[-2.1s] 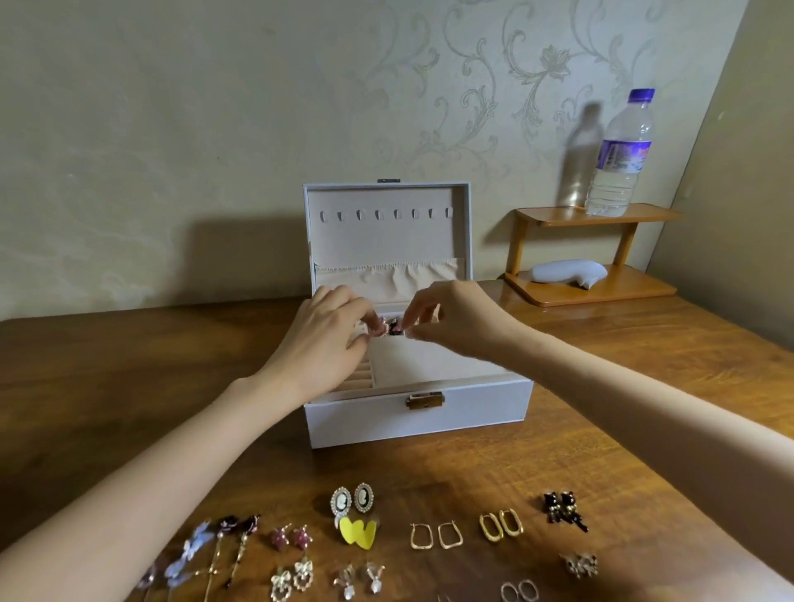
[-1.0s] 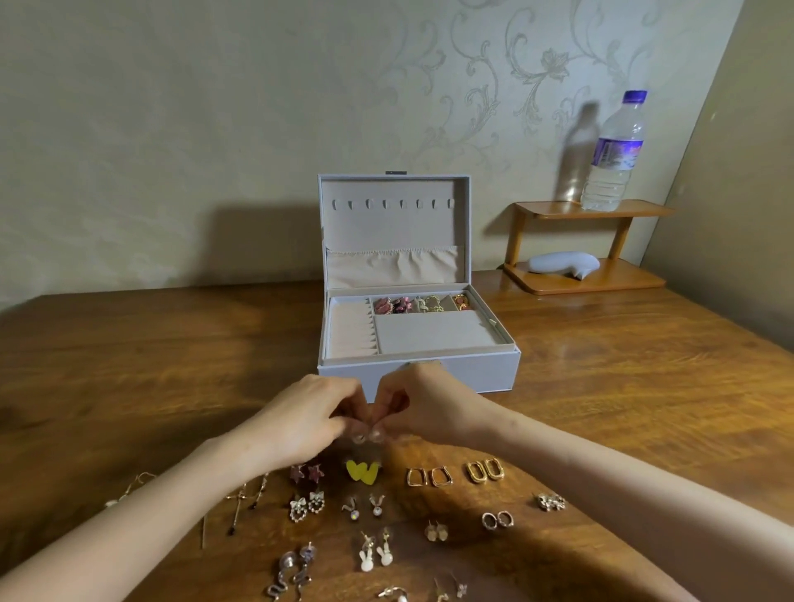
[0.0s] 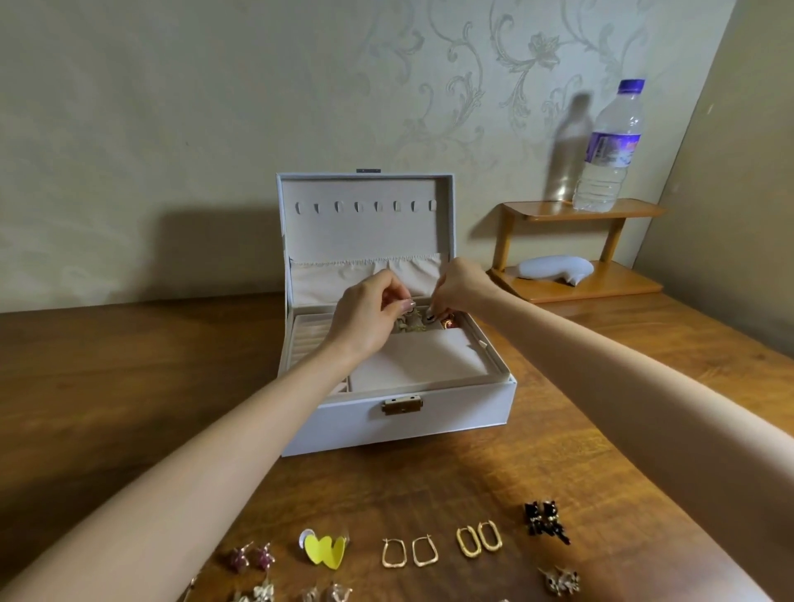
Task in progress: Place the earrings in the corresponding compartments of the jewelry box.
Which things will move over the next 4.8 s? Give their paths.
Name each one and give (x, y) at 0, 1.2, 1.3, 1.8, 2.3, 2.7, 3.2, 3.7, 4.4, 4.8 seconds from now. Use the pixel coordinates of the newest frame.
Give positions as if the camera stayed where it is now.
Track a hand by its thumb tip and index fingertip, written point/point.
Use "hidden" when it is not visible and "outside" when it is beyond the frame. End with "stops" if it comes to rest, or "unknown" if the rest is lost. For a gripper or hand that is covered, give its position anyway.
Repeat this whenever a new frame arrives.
pale blue jewelry box: (382, 317) (382, 317) (382, 317) (382, 317) (382, 317) (382, 317) (384, 316) (383, 314) (405, 344) (409, 358)
oval cameo earring: (431, 314) (435, 318) (433, 320) (430, 319) (431, 320) (462, 358) stops
left hand: (409, 302)/(406, 300) (395, 304)/(404, 303) (395, 304)/(404, 302) (393, 304)/(400, 301) (393, 309)/(402, 306) (334, 295)/(335, 282) (307, 349)/(287, 368) (292, 338)/(278, 367) (303, 376)/(286, 410) (303, 403)/(275, 396)
right hand: (426, 313)/(436, 303) (442, 317)/(435, 309) (438, 320)/(435, 312) (424, 319)/(438, 313) (433, 321)/(445, 306) (451, 307)/(460, 308) (474, 331)/(478, 345) (481, 330)/(481, 343) (513, 359)/(519, 368) (495, 355)/(499, 337)

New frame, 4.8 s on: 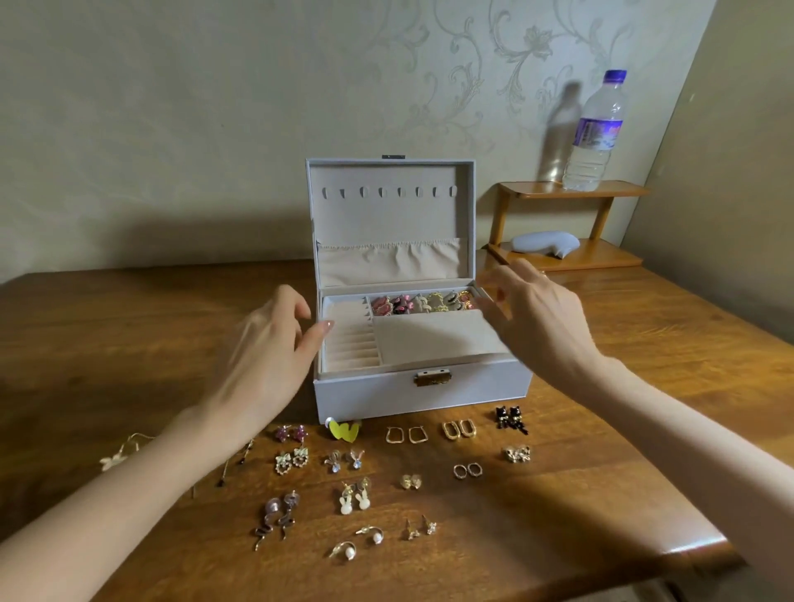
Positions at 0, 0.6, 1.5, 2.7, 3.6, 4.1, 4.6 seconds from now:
flat grey compartment cover: (444, 336) (444, 336) (444, 336) (444, 336) (446, 336) (442, 305) (318, 297)
yellow heart earring: (337, 429) (340, 432) (306, 379) (352, 411) hidden hidden hidden
yellow heart earring: (352, 432) (351, 435) (347, 431) (418, 384) hidden hidden hidden
left hand: (329, 321)/(308, 315) (339, 430)/(312, 421) (306, 368)/(295, 371) (356, 403)/(348, 400) (416, 400)/(431, 388) (421, 390)/(439, 384) (363, 425)/(391, 367)
right hand: (475, 294)/(480, 282) (341, 414)/(352, 396) (358, 409)/(355, 409) (429, 375)/(432, 373) (508, 320)/(498, 322) (499, 259)/(498, 261) (497, 295)/(499, 292)

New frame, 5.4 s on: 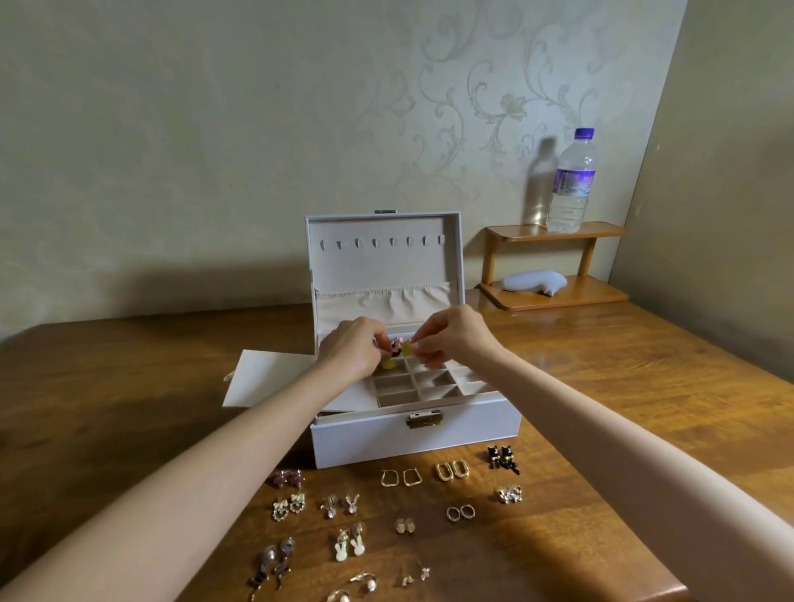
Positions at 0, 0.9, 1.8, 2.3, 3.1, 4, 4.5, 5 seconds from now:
yellow heart earring: (407, 349) (394, 370) (387, 372) stops
pink star earring: (279, 478) (279, 478) (290, 477) (296, 477) (285, 475) (415, 347) (423, 363) (420, 365)
pink star earring: (296, 478) (296, 478) (327, 475) (345, 474) (293, 475) (432, 345) (433, 362) (433, 363)
left hand: (388, 352)/(392, 350) (377, 341)/(376, 332) (325, 522)/(334, 504) (299, 472)/(303, 467) (291, 477)/(289, 461) (415, 340)/(416, 338) (411, 345)/(417, 346) (366, 361)/(365, 346)
right hand: (415, 348)/(418, 346) (402, 351)/(396, 349) (344, 482)/(344, 469) (334, 460)/(335, 454) (292, 453)/(296, 447) (429, 348)/(432, 343) (438, 353)/(436, 355) (389, 366)/(387, 358)

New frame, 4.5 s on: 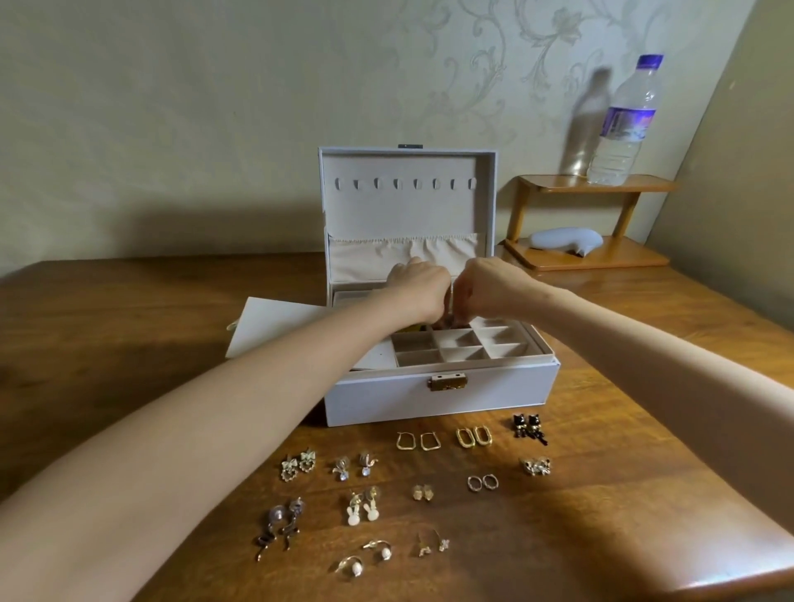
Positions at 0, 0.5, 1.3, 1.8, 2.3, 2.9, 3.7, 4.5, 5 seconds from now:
pearl bow wreath earring: hidden hidden (290, 465) (307, 433) (468, 314) (473, 319) (479, 324) stops
pearl bow wreath earring: hidden hidden (308, 459) (362, 414) (506, 311) (499, 318) (493, 321) hidden hidden
left hand: (432, 301)/(438, 303) (387, 315)/(386, 298) (306, 449)/(301, 444) (312, 434)/(306, 429) (466, 296)/(466, 290) (465, 300)/(469, 297) (454, 299)/(452, 289) (215, 438)/(207, 425) (250, 411)/(260, 392)
right hand: (461, 311)/(459, 313) (411, 322)/(410, 313) (307, 430)/(310, 431) (363, 397)/(359, 397) (507, 304)/(508, 299) (501, 313)/(503, 310) (488, 312)/(487, 305) (298, 432)/(306, 428) (260, 418)/(249, 403)

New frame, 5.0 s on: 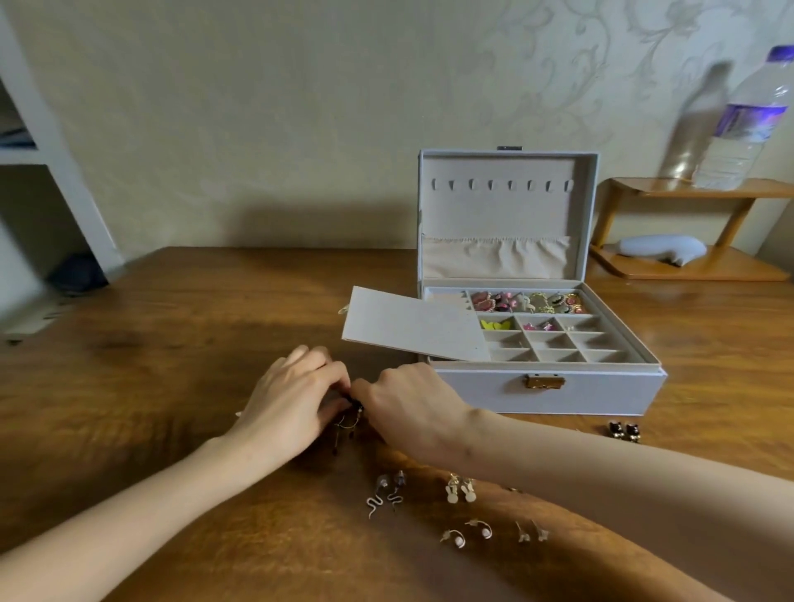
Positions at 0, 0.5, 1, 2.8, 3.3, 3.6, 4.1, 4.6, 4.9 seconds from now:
dark flower dangle earring: (340, 422) (346, 392) (476, 301) (492, 343) stops
dark flower dangle earring: (355, 416) (372, 415) (519, 314) hidden (513, 343) stops
blue flower threader earring: (297, 416) (297, 416) (297, 416) (297, 416) (297, 416) (296, 413) (325, 395) (496, 291) (555, 306)
blue flower threader earring: (320, 414) (320, 414) (320, 414) (320, 414) (320, 414) (318, 419) (427, 364) (547, 304) (575, 301)
left hand: (353, 388)/(361, 372) (354, 393)/(353, 380) (492, 303)/(483, 285) (316, 423)/(322, 417) (295, 414)/(305, 382) (282, 420)/(289, 404) (309, 399)/(312, 386) (493, 294)/(482, 290) (550, 297)/(547, 294)
right hand: (364, 396)/(353, 381) (375, 394)/(378, 392) (519, 305)/(513, 302) (492, 332)/(487, 326) (345, 422)/(312, 394) (336, 406)/(315, 392) (344, 400)/(353, 405) (550, 307)/(555, 305) (591, 309)/(594, 307)

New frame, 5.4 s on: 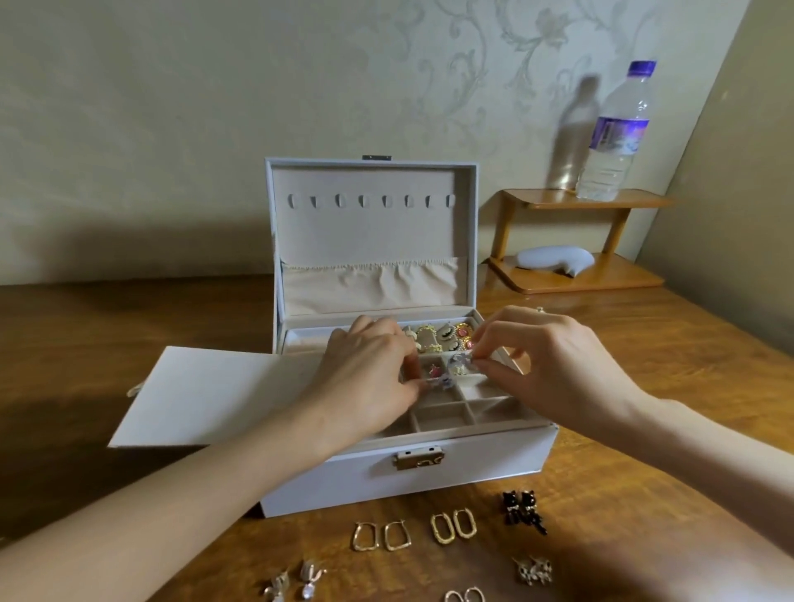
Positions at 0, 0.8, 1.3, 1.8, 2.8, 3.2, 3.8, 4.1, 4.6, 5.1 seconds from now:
blue flower threader earring: (459, 369) (436, 390) (438, 393) stops
white flower pearl drop earring: hidden hidden hidden hidden outside outside (22, 580) (291, 433) (476, 351) (495, 349)
white flower pearl drop earring: hidden hidden hidden hidden outside outside (97, 554) (352, 410) (504, 331) (515, 326)
left hand: (435, 373)/(422, 371) (432, 359)/(441, 350) (435, 389)/(428, 373) (393, 386)/(400, 384) outside/(0, 521) outside (51, 502)/(30, 510) (309, 378)/(297, 378) (486, 316)/(476, 313) (504, 315)/(501, 314)
right hand: (471, 368)/(474, 364) (445, 387)/(439, 382) (435, 383)/(427, 381) (426, 379)/(418, 370) (1, 542)/outside outside/(6, 546) (80, 494)/(102, 497) (342, 367)/(351, 372) (505, 301)/(508, 307) (525, 295)/(524, 304)

